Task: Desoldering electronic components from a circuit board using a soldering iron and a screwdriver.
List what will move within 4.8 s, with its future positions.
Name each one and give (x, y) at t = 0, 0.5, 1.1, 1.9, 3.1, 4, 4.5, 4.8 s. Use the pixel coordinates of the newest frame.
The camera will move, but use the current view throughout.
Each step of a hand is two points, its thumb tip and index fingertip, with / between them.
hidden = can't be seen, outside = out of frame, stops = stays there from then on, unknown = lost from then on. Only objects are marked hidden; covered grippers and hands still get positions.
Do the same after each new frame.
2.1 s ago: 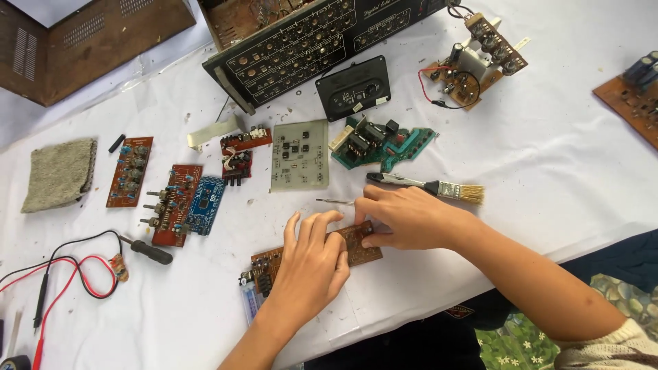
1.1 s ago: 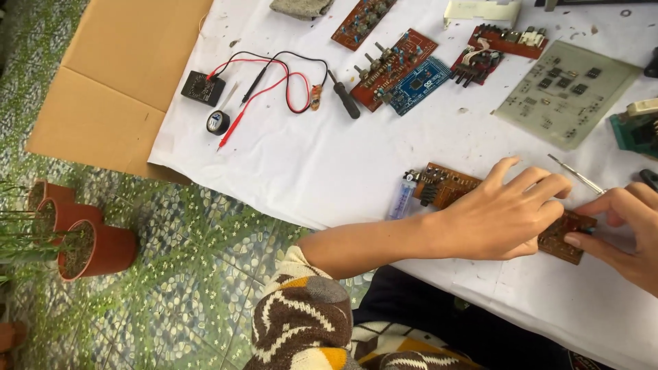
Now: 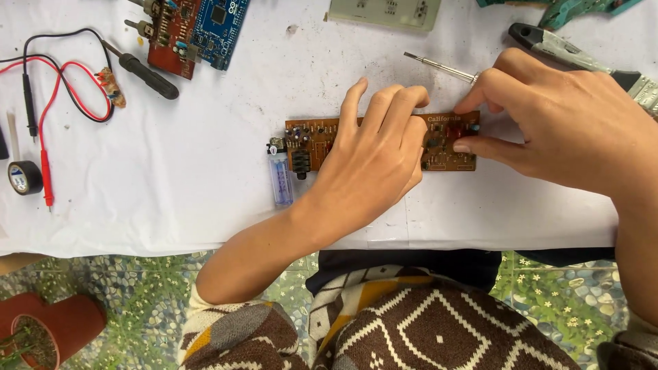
left hand: (403, 137)/(407, 140) (414, 129)/(408, 134) (420, 151)/(409, 148) (402, 148)/(405, 162) (414, 163)/(423, 158) (419, 158)/(419, 156) (427, 163)/(425, 160) (422, 159)/(417, 152)
right hand: (470, 143)/(473, 106) (466, 142)/(471, 105) (466, 142)/(470, 110) (463, 143)/(477, 116) (469, 145)/(475, 109) (468, 149)/(455, 123) stops

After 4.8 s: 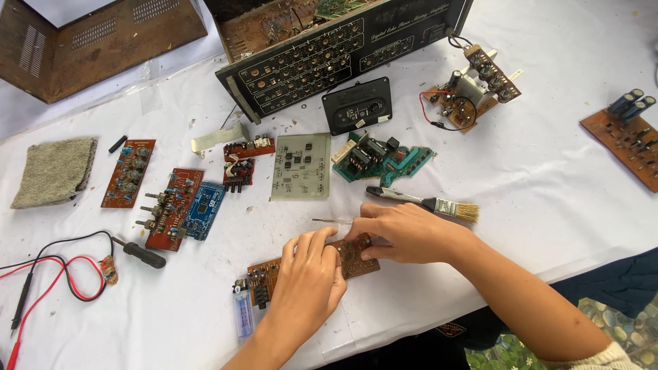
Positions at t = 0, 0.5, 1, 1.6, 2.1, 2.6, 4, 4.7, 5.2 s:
left hand: (337, 268)/(333, 264) (339, 268)/(332, 265) (338, 266)/(331, 263) (338, 266)/(333, 264) (341, 277)/(338, 262) (337, 278)/(332, 264) (325, 259)/(324, 263) (321, 257)/(327, 265) (321, 263)/(325, 267)

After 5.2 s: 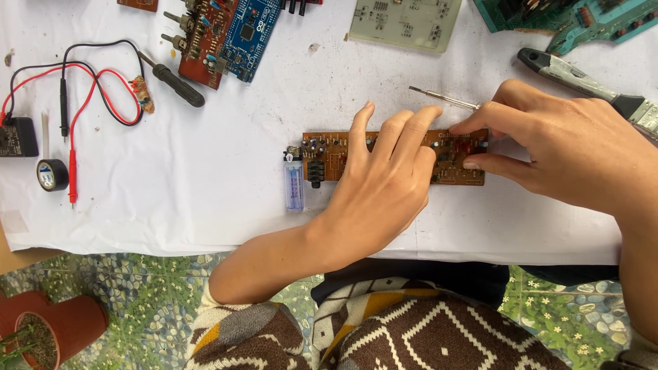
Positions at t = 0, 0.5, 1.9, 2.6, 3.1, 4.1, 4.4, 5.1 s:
left hand: (409, 160)/(413, 167) (413, 166)/(422, 170) (419, 166)/(421, 160) (415, 177)/(422, 166) (412, 179)/(423, 166) (402, 158)/(417, 161) (408, 152)/(413, 168) (406, 164)/(419, 156)

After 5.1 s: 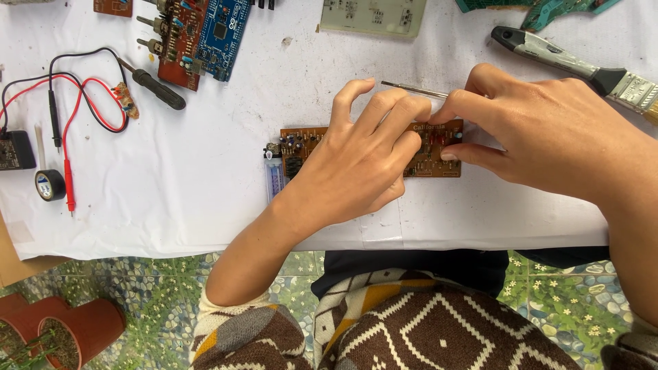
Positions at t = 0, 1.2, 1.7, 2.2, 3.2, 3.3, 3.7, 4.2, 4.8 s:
left hand: (385, 155)/(396, 147) (396, 164)/(399, 153) (392, 167)/(400, 153) (393, 164)/(399, 160) (402, 155)/(396, 161) (405, 152)/(398, 163) (403, 155)/(395, 160) (402, 157)/(403, 157) (397, 150)/(403, 151)

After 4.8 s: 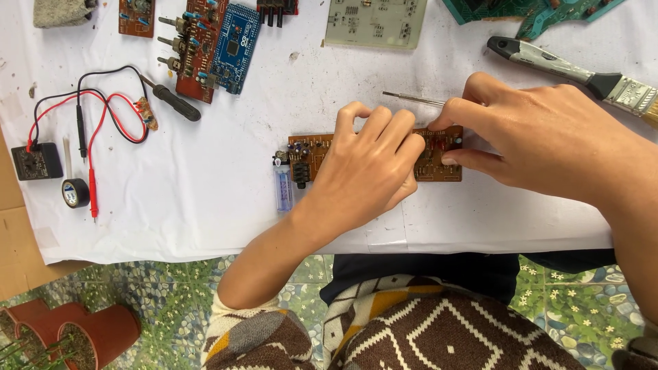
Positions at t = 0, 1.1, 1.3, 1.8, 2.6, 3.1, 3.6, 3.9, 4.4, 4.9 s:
left hand: (394, 155)/(399, 156) (393, 158)/(399, 162) (391, 156)/(396, 155) (383, 146)/(397, 161) (386, 149)/(393, 166) (406, 150)/(393, 160) (404, 144)/(392, 158) (397, 151)/(388, 157) (399, 162)/(389, 169) (389, 144)/(392, 172)

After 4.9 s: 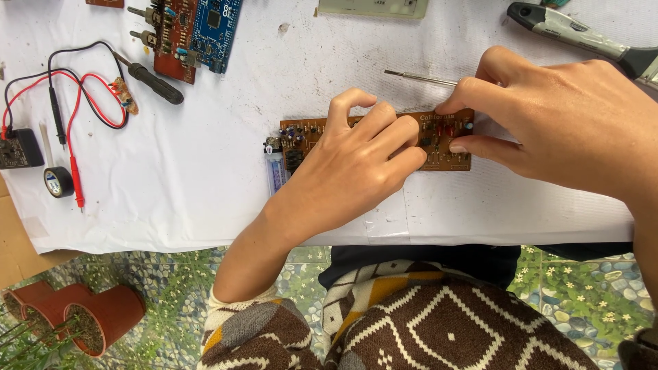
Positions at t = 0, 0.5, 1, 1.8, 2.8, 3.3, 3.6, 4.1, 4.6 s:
left hand: (394, 130)/(397, 162) (390, 127)/(395, 147) (414, 143)/(400, 145) (407, 130)/(400, 144) (395, 146)/(392, 154) (396, 145)/(391, 160) (395, 129)/(391, 169) (388, 137)/(393, 164) (401, 128)/(400, 145)

